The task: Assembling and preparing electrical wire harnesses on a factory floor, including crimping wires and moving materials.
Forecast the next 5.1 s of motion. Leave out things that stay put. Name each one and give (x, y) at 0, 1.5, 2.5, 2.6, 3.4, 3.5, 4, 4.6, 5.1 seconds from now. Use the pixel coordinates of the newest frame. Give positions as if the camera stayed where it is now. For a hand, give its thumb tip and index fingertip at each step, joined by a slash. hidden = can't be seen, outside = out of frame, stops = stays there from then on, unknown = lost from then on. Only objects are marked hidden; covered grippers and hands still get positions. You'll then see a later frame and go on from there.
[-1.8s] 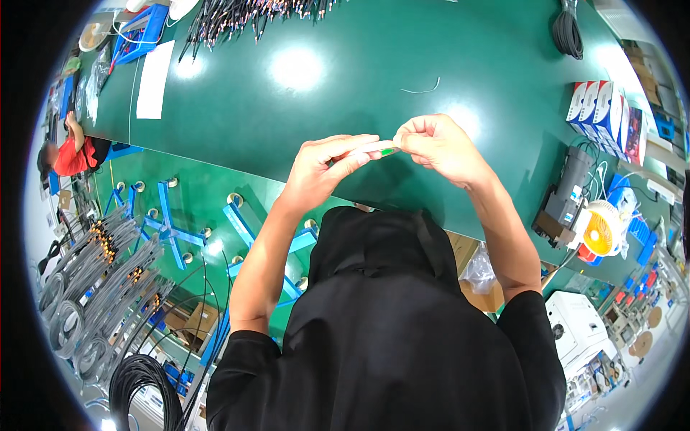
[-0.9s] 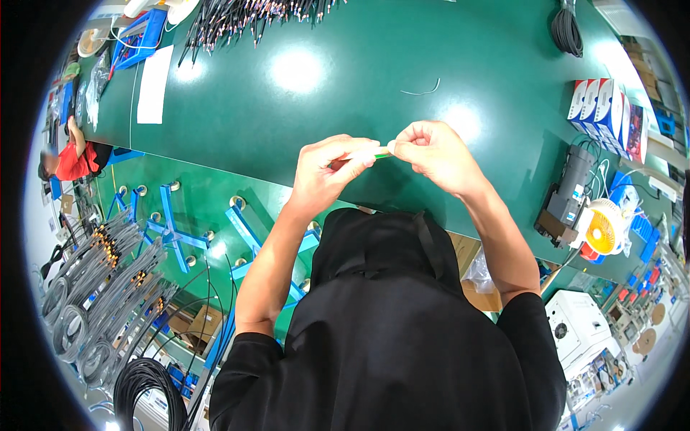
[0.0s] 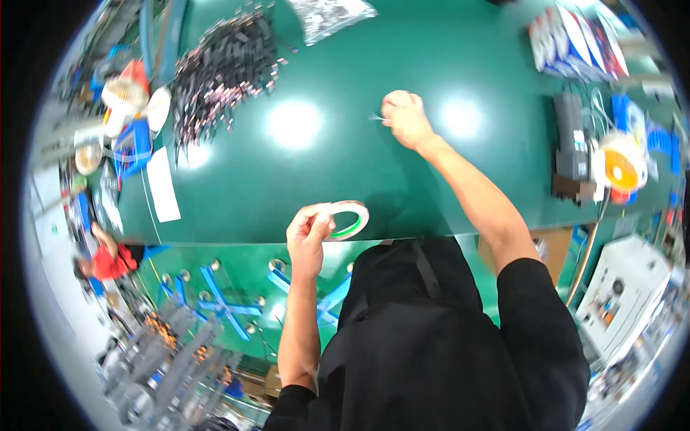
roll of copper tape with green core: (346, 220) (509, 183) hidden hidden hidden hidden hidden hidden hidden
left hand: (325, 215)/(328, 207) (504, 199)/(498, 196) (501, 203)/(497, 198) (500, 203)/(496, 198) (469, 269)/(472, 268) (444, 252)/(452, 256) (263, 231)/(271, 230) (192, 246)/(189, 241) (138, 261)/(137, 259)
right hand: (386, 121)/(385, 117) (505, 187)/(502, 187) (483, 110)/(481, 111) (484, 111)/(482, 112) (454, 267)/(449, 269) (439, 262)/(434, 259) (264, 249)/(247, 225) (186, 251)/(191, 250) (136, 259)/(140, 266)

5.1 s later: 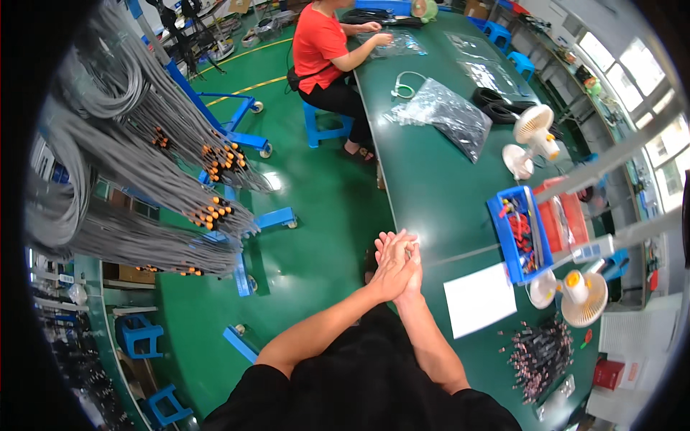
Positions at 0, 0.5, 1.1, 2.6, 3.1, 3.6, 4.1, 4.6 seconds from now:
tied bundle of black cables: hidden hidden hidden (176, 21) (176, 21) (176, 21) (176, 21) (162, 13)
left hand: (419, 255)/(417, 244) (346, 106)/(350, 104) (258, 70)/(258, 60) (220, 48)/(215, 50) (212, 58)/(209, 62) (215, 59)/(213, 63) (216, 50)/(214, 54) (204, 28)/(202, 29)
right hand: (418, 242)/(395, 233) (353, 95)/(334, 98) (260, 56)/(254, 64) (208, 33)/(203, 41) (205, 62)/(207, 66) (192, 49)/(192, 52) (193, 54)/(197, 53) (166, 6)/(155, 10)

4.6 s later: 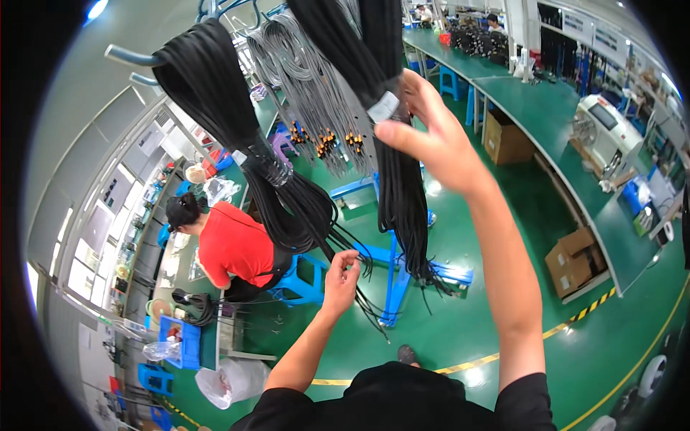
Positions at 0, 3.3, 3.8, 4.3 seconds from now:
tied bundle of black cables: (388, 119) hidden (104, 333) (91, 315)
left hand: (357, 265)/(356, 255) (122, 382)/(120, 378) (106, 343)/(104, 343) (99, 323)/(100, 321)

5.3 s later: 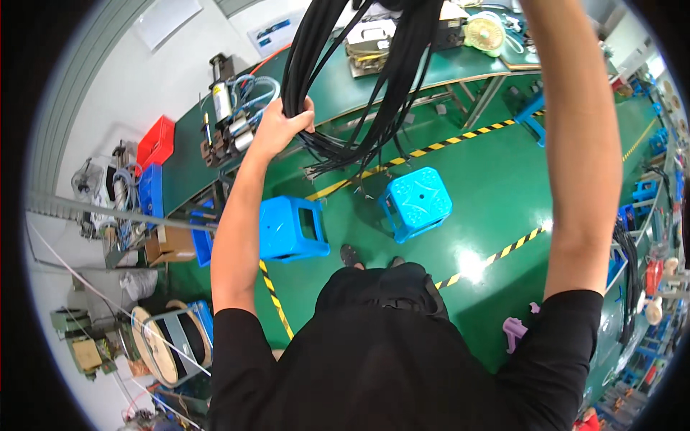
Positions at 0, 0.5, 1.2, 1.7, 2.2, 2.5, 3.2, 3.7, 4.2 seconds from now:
tied bundle of black cables: (401, 65) (429, 74) (319, 85) (305, 94) (303, 100) (311, 102) (379, 79) (339, 106) (332, 100)
left hand: (312, 111)/(311, 110) (229, 135)/(226, 142) (223, 267)/(212, 262) (254, 228)/(248, 222) (265, 175)/(262, 166) (281, 140)/(276, 137) (389, 43)/(403, 38) (381, 83)/(375, 75) (378, 129)/(382, 115)

